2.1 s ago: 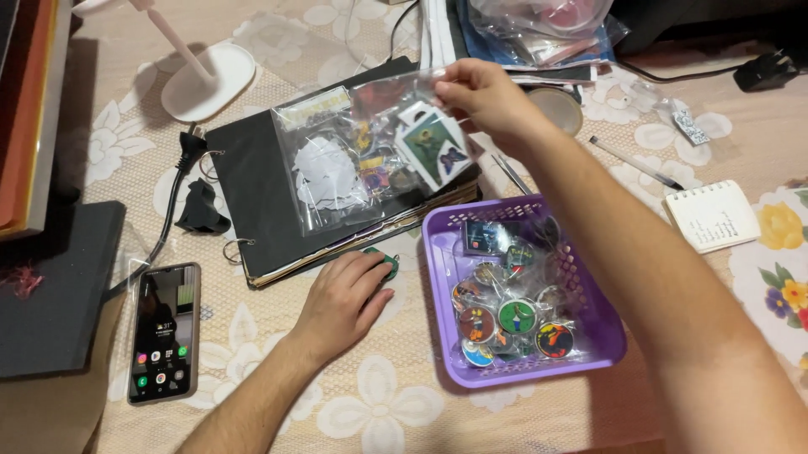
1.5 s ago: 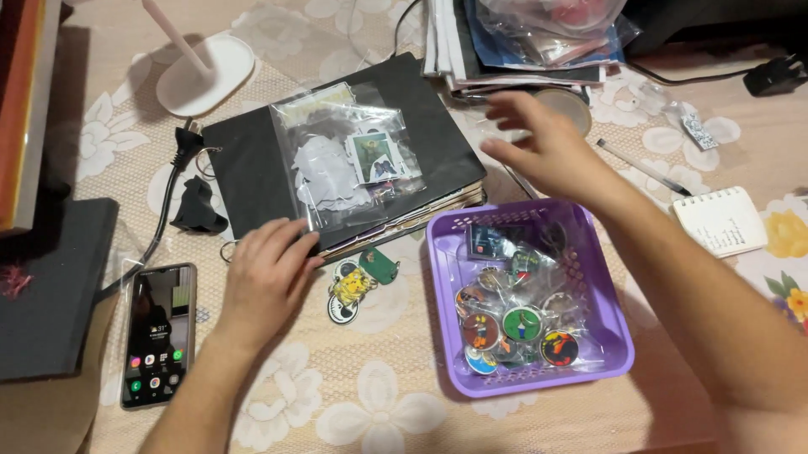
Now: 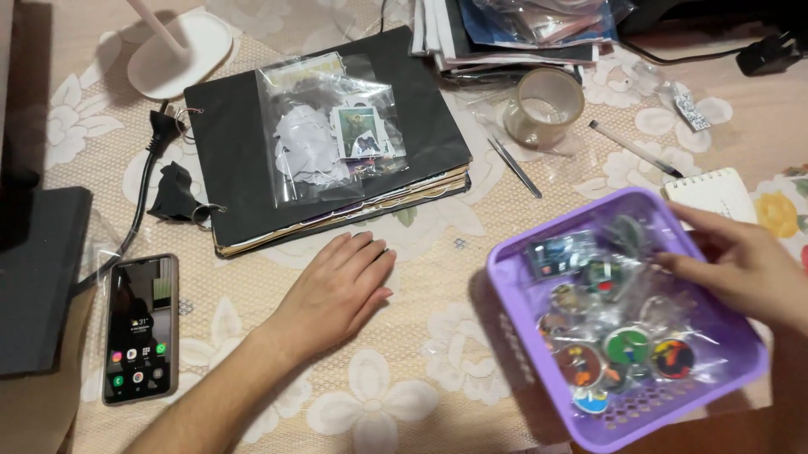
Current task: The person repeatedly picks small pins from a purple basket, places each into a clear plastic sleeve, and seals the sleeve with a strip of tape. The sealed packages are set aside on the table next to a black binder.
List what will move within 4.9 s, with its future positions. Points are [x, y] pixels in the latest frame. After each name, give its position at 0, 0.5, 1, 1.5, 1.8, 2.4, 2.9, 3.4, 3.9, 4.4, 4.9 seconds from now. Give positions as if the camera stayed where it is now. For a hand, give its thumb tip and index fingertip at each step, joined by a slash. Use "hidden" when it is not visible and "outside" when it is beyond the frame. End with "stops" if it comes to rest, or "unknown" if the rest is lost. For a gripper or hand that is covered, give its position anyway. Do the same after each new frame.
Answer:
purple plastic basket: [625, 322] [506, 348] [464, 334] stops
round green keychain: hidden hidden hidden [412, 242] [455, 199] [500, 145] [432, 196] [301, 258] stops
small clear plastic sleeve: hidden hidden hidden [416, 215] [447, 168] [457, 162] [528, 126] [513, 127] [472, 171] [458, 194] [459, 214]
left hand: [391, 293]/[393, 254] [410, 299]/[425, 259] [393, 269]/[396, 253] [415, 202]/[418, 211] [461, 202]/[437, 142] [446, 193]/[442, 178] [438, 187]/[450, 184] [336, 222]/[302, 216] [467, 196]/[488, 135] [457, 197]/[466, 113] [460, 201]/[474, 115]
right hand: [663, 269]/[670, 206] [478, 278]/[428, 249] [442, 236]/[425, 203] [427, 237]/[423, 232] [458, 186]/[453, 179] [500, 140]/[514, 114] [547, 113]/[555, 105] [532, 127]/[537, 114] [501, 158]/[496, 113] [483, 162]/[479, 168] [552, 101]/[535, 108]

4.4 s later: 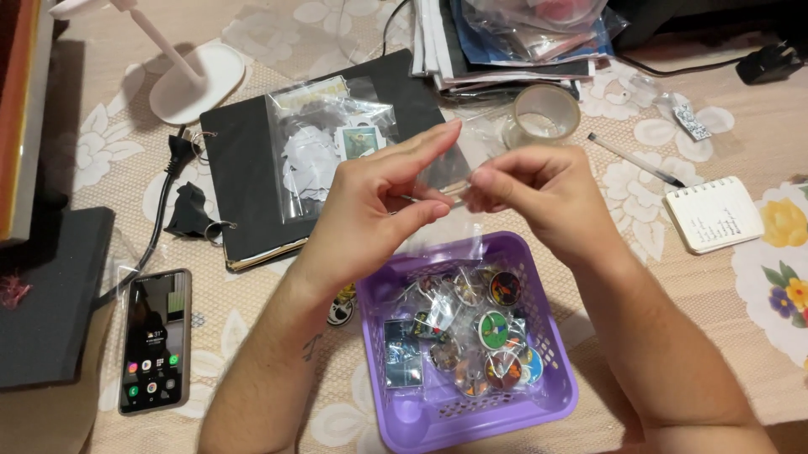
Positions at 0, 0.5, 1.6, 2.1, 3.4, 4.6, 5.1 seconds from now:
round green keychain: [494, 330] [494, 330] [494, 330] [494, 330] [494, 330] [444, 295] [399, 287]
small clear plastic sleeve: [452, 208] [452, 228] [467, 194] [500, 162] [513, 149] hidden hidden
small clear plastic sleeve: hidden hidden hidden hidden hidden [445, 277] [427, 276]
left hand: [449, 211]/[454, 132] [453, 215]/[461, 133] [440, 183]/[452, 159] [486, 153]/[491, 134] [472, 151]/[475, 109] [437, 301]/[446, 268] [408, 259]/[413, 264]
right hand: [475, 177]/[472, 183] [539, 118]/[524, 125] [510, 139]/[506, 138] [545, 149]/[547, 120] [544, 153]/[546, 122] [459, 264]/[459, 257] [471, 275]/[451, 264]

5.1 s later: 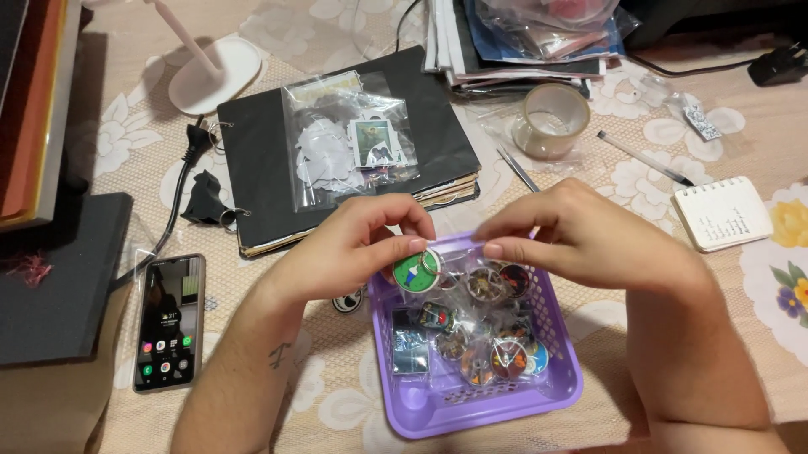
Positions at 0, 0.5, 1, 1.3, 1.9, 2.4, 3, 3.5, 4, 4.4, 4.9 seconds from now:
round green keychain: [415, 270] [391, 181] [417, 235] [420, 216] [502, 155] [597, 129] [588, 126] [579, 124] [372, 256] [344, 273] hidden
small clear plastic sleeve: [444, 259] [424, 193] [422, 211] [394, 186] [388, 154] [495, 143] [518, 140] hidden hidden hidden hidden
left hand: [426, 242]/[431, 247] [390, 197]/[377, 137] [413, 205]/[409, 191] [363, 164]/[361, 162] [343, 144]/[326, 139] [469, 145]/[487, 136] [500, 124]/[512, 111] [485, 151]/[487, 118] [363, 259]/[368, 234] [347, 255]/[349, 231] [480, 272]/[491, 238]
right hand: [489, 257]/[468, 248] [458, 218]/[458, 214] [413, 265]/[406, 246] [421, 244]/[412, 230] [510, 142]/[500, 127] [566, 140]/[564, 118] [560, 134]/[559, 125] [537, 123]/[533, 119] [426, 284]/[399, 217] [466, 292]/[448, 256] [480, 288]/[490, 268]

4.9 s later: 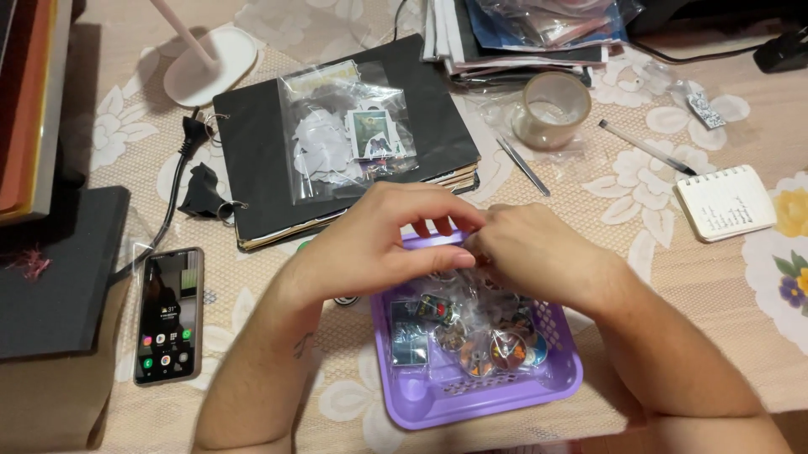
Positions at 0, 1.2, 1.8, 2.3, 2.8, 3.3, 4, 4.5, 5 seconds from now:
round brown and yellow keychain: hidden [492, 198] [492, 180] [492, 198] [470, 214] [392, 222] hidden hidden hidden
small clear plastic sleeve: hidden [491, 193] [491, 175] [487, 193] [482, 193] [539, 147] [527, 132] [512, 127] [508, 134]
left hand: [478, 261]/[489, 227] [482, 221]/[478, 192] [496, 233]/[496, 210] [497, 227]/[501, 226] [500, 242]/[505, 207] [391, 219]/[393, 219] [488, 164]/[470, 159] [491, 129]/[498, 119] [485, 130]/[490, 120]
right hand: [480, 278]/[489, 258] [503, 183]/[504, 182] [506, 173]/[507, 162] [495, 186]/[501, 184] [500, 174]/[507, 179] [572, 111]/[572, 111] [544, 106]/[544, 108] [532, 136]/[540, 111] [543, 109]/[549, 118]

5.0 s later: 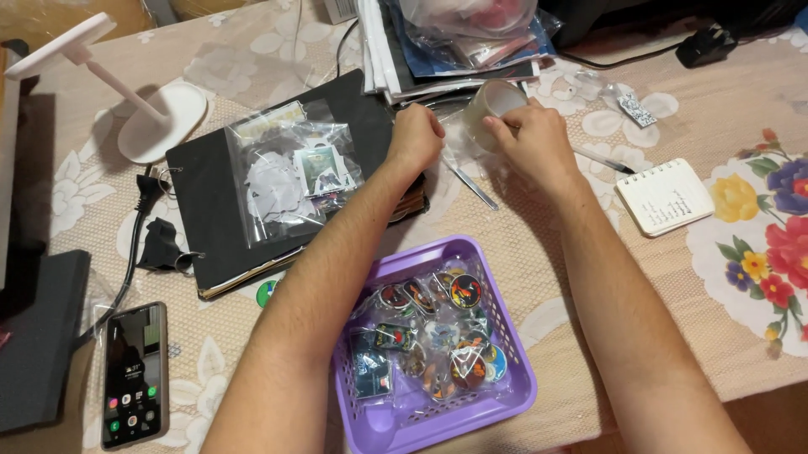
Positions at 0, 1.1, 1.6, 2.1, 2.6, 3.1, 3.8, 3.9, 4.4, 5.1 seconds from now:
roll of clear tape: [495, 113] [471, 122] [471, 122] [471, 122] [471, 122] [471, 122] [471, 122] [471, 122] [471, 122] [486, 117]
round black and orange keychain: [465, 290] [457, 282] [460, 286] [409, 264] [402, 217] [402, 235] [393, 248] [346, 228] [254, 332] [254, 332]
small clear plastic sleeve: hidden hidden hidden [417, 257] [414, 209] [411, 219] [415, 212] [432, 195] [447, 176] [442, 145]
left hand: [440, 145]/[443, 135] [377, 247]/[390, 221] [401, 301]/[417, 258] [407, 256]/[412, 237] [423, 262]/[427, 234] [438, 284]/[446, 252] [419, 253]/[436, 233] [369, 233]/[376, 232] [304, 245]/[297, 236] [416, 160]/[421, 150]
right hand: [486, 121]/[494, 128] [468, 275]/[440, 282] [472, 263]/[473, 273] [415, 258]/[411, 210] [418, 202]/[414, 194] [405, 211]/[415, 207] [431, 206]/[430, 165] [451, 179]/[457, 140] [464, 165]/[464, 142] [473, 150]/[477, 120]

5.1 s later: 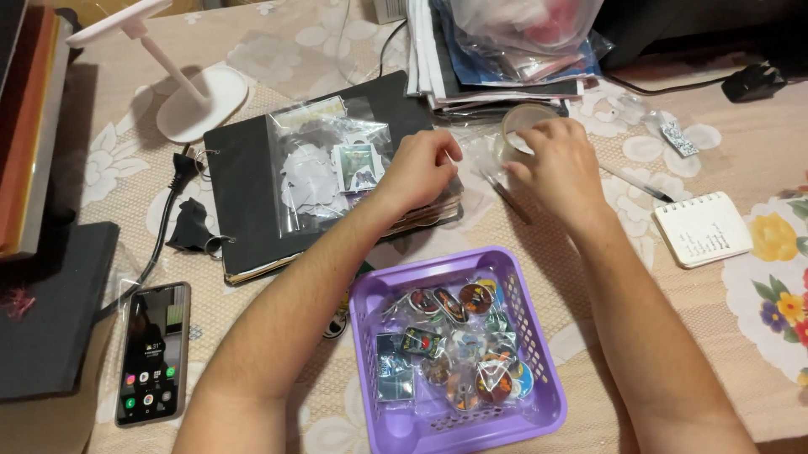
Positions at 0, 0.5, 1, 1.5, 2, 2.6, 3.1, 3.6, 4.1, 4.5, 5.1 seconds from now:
roll of clear tape: [528, 135] [545, 123] [530, 133] [513, 146] stops
round green keychain: [337, 274] [337, 274] [337, 274] [337, 274] [327, 281] [317, 290] [314, 287] stops
dark patterned keychain: [423, 301] [423, 301] [423, 301] [423, 301] [423, 301] hidden hidden [410, 250] [416, 273] [434, 268] [425, 275]
small clear plastic sleeve: [480, 158] [496, 155] hidden hidden hidden hidden hidden hidden hidden hidden hidden
small clear plastic sleeve: hidden hidden hidden hidden hidden hidden hidden [399, 253] [412, 271] [428, 266] [430, 268]
left hand: [452, 170]/[458, 161] [463, 163]/[476, 157] [463, 157]/[465, 143] [321, 276]/[325, 258] [331, 249]/[327, 250] [314, 271]/[320, 269] [383, 300]/[386, 260] [420, 280]/[411, 234] [441, 306]/[433, 263] [438, 294]/[443, 289] [443, 304]/[449, 274]
right hand: [509, 166]/[517, 136] [539, 146]/[550, 143] [515, 165]/[517, 145] [424, 249]/[409, 220] [394, 267]/[385, 243] [412, 320]/[407, 300] [395, 295]/[409, 291] [424, 257]/[424, 233] [436, 261]/[429, 264] [432, 258]/[431, 239] [433, 259]/[425, 219]

